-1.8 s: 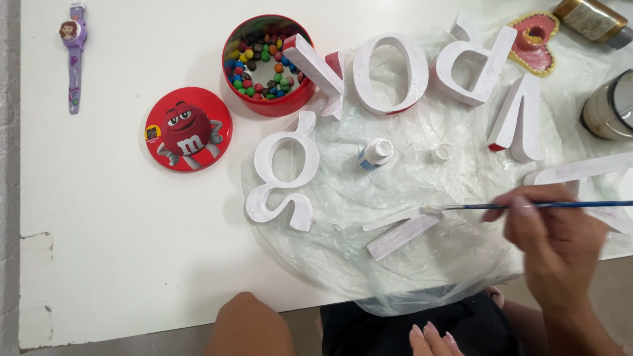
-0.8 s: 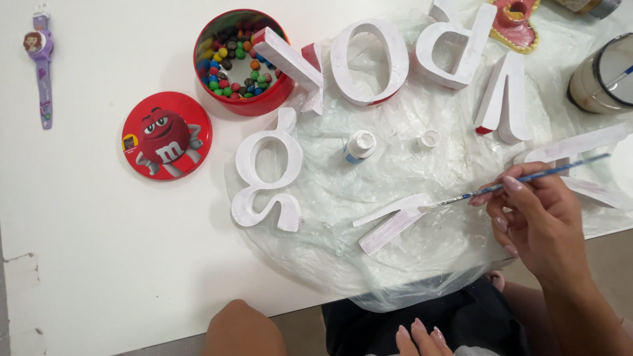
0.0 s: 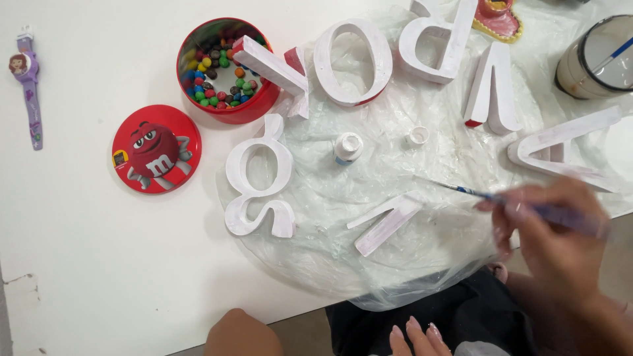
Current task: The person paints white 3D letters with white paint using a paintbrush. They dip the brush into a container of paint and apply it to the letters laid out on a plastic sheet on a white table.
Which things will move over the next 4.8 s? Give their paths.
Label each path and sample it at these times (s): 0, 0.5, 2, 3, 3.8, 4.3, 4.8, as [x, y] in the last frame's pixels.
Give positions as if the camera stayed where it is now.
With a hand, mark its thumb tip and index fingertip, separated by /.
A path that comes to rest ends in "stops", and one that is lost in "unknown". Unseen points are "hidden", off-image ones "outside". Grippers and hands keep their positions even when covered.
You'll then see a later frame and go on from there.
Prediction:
blue-handled paintbrush with white paint stains: [509, 203] [460, 279] [474, 274] [482, 276] [479, 261] [489, 266] [541, 187]
right hand: [509, 214]/[510, 209] [460, 292]/[456, 275] [474, 279]/[466, 269] [485, 285]/[486, 276] [477, 266]/[476, 258] [496, 269]/[483, 259] [498, 193]/[477, 189]

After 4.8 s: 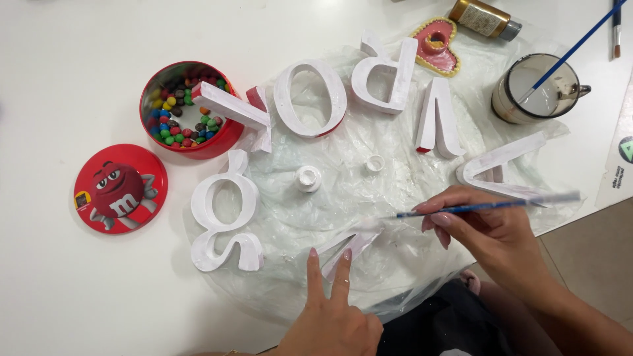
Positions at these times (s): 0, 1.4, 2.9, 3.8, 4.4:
blue-handled paintbrush with white paint stains: [473, 208] [441, 200] [432, 218] [442, 228] [440, 213]
right hand: [438, 215]/[421, 211] [411, 211]/[399, 210] [405, 222]/[392, 223] [410, 234]/[400, 236] [413, 217]/[402, 217]

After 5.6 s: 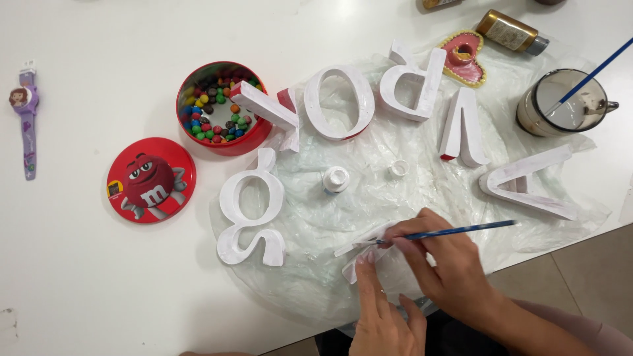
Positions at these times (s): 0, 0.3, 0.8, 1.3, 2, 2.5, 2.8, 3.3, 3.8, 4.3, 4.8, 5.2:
blue-handled paintbrush with white paint stains: [437, 233] [446, 232] [405, 235] [452, 222] [548, 206] [463, 166] [435, 180] [490, 196] [457, 237] [433, 246] [461, 237] [430, 249]
left hand: [390, 325]/[395, 308] [404, 323]/[392, 313] [385, 324]/[388, 315] [424, 336]/[390, 309] [431, 320]/[401, 273] [332, 205]/[309, 154] [342, 196]/[333, 159] [353, 198]/[329, 166] [294, 332]/[304, 309] outside outside outside
right hand: [405, 235]/[395, 232] [405, 237]/[394, 235] [380, 240]/[373, 239] [421, 224]/[413, 223] [490, 196]/[471, 198] [426, 168]/[414, 168] [397, 178]/[393, 176] [456, 195]/[441, 191] [428, 242]/[416, 250] [410, 249]/[400, 253] [421, 245]/[411, 254] [406, 253]/[393, 260]

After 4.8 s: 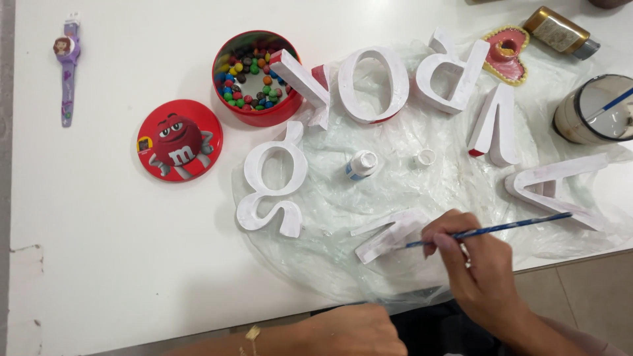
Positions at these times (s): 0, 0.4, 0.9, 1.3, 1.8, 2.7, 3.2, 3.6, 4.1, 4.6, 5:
blue-handled paintbrush with white paint stains: [479, 231] [446, 239] [447, 235] [454, 221] [449, 234] [485, 248] [496, 244] [459, 246] [460, 251] [454, 245] [470, 230]
left hand: outside [380, 351]/[356, 341] [369, 345]/[346, 329] [367, 344]/[346, 331] [369, 344]/[349, 327] [374, 344]/[349, 328] [369, 346]/[346, 328] [371, 348]/[352, 330] [371, 347]/[349, 334] [371, 345]/[350, 334] [373, 346]/[353, 339]
right hand: [437, 235]/[425, 243] [420, 241]/[406, 247] [422, 235]/[409, 240] [421, 225]/[410, 233] [420, 231]/[408, 237] [455, 238]/[442, 245] [468, 234]/[452, 241] [433, 245]/[417, 251] [429, 248]/[415, 254] [425, 242]/[410, 249] [434, 229]/[424, 235]

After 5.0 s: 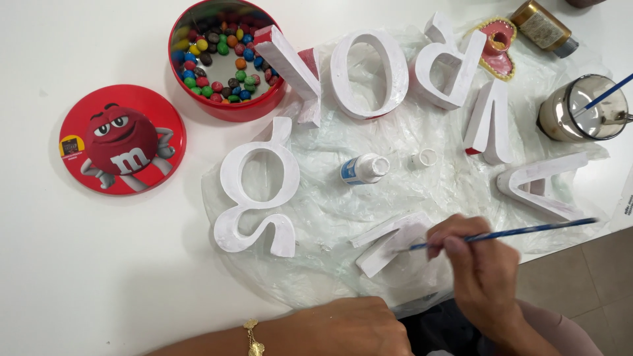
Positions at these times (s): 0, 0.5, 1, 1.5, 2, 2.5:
blue-handled paintbrush with white paint stains: [493, 235] [530, 233] [530, 227] [532, 230] [531, 233] [558, 252]
right hand: [452, 235]/[438, 241] [481, 229]/[461, 234] [485, 226]/[466, 230] [491, 230]/[470, 233] [491, 234]/[469, 237] [509, 241]/[500, 240]

